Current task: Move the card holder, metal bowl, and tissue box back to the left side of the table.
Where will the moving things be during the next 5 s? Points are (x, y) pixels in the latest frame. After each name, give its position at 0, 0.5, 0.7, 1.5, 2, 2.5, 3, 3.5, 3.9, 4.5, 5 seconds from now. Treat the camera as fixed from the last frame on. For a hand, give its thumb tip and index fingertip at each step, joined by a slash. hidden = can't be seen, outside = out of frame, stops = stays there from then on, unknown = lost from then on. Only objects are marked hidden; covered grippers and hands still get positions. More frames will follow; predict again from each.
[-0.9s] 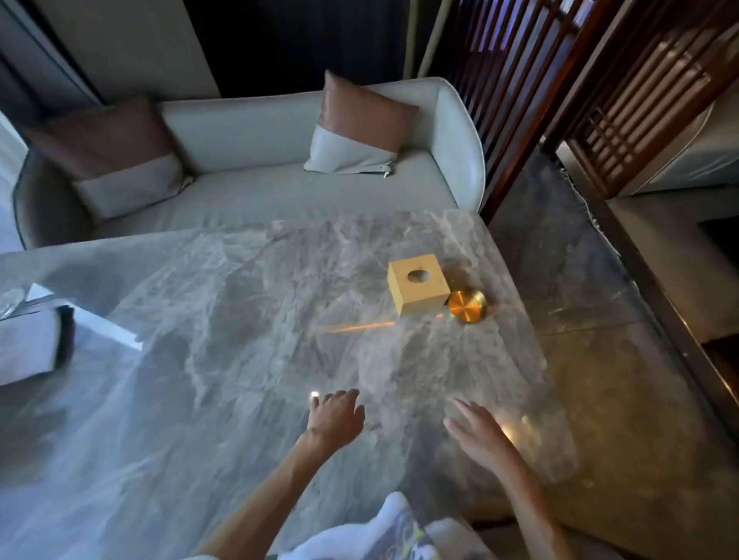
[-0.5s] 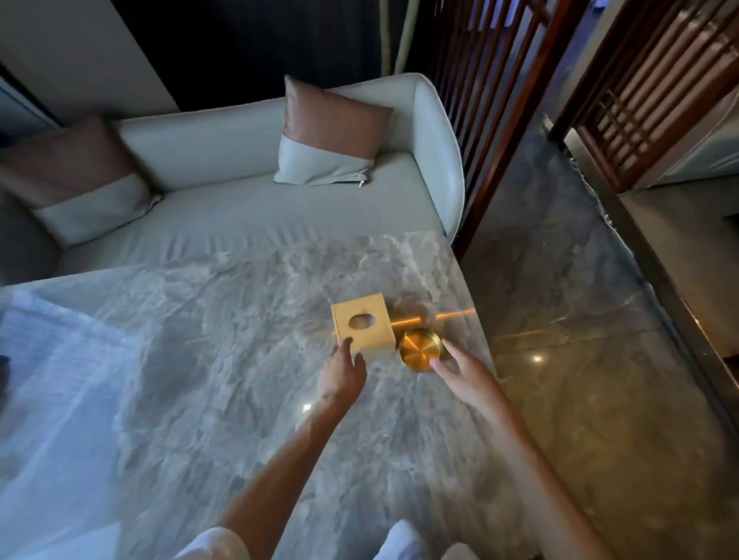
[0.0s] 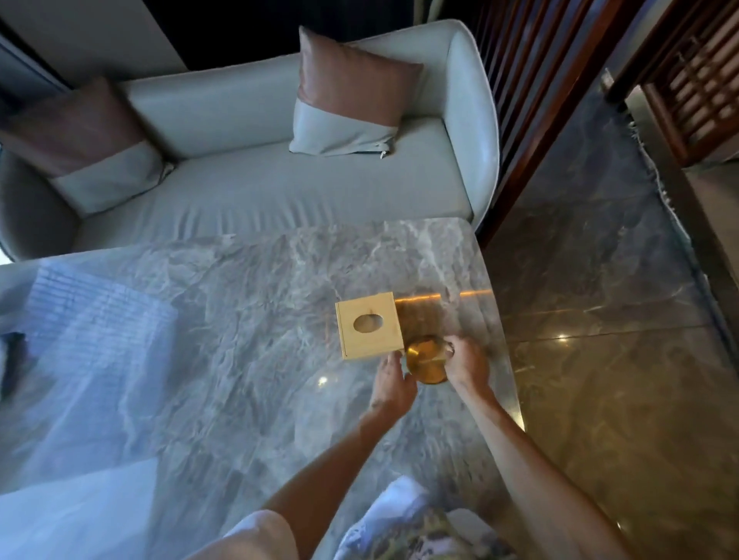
round gold metal bowl: (428, 359) (359, 421) (288, 441) (65, 534) (1, 551) outside outside outside stops
left hand: (404, 374)/(404, 359) (341, 442)/(338, 427) (268, 472)/(260, 449) outside/(11, 552) outside outside outside outside outside outside (45, 559)/(61, 520)
right hand: (452, 352)/(445, 341) (377, 429)/(379, 422) (303, 452)/(304, 440) outside/(103, 545) outside/(7, 558) outside outside outside outside outside (68, 558)/(115, 504)

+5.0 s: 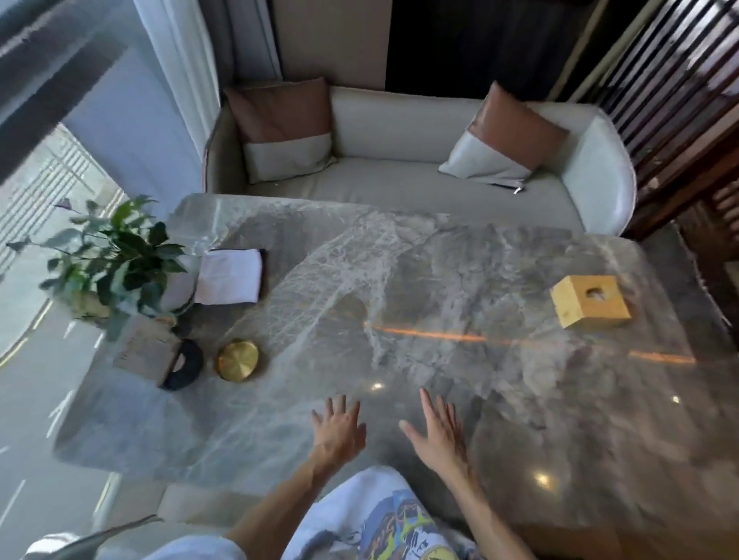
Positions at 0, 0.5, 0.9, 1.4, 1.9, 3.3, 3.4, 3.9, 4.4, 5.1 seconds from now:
yellow wooden tissue box: (590, 300) (590, 300) (590, 300) (559, 309) (543, 346) (347, 408) (328, 416) (236, 438) (225, 426) (226, 427)
left hand: (363, 423)/(357, 398) (453, 423)/(441, 407) (523, 362)/(507, 359) (604, 285)/(579, 281) (614, 331)/(586, 329) (342, 423)/(321, 417) (304, 421)/(292, 413) (171, 409)/(183, 402) (162, 439)/(171, 420) (165, 434)/(174, 427)
right hand: (403, 419)/(426, 387) (520, 427)/(539, 404) (613, 376)/(628, 369) (609, 286)/(604, 294) (595, 328)/(598, 333) (359, 416)/(368, 411) (326, 427)/(343, 423) (199, 435)/(225, 423) (190, 433)/(213, 421) (194, 427)/(218, 420)

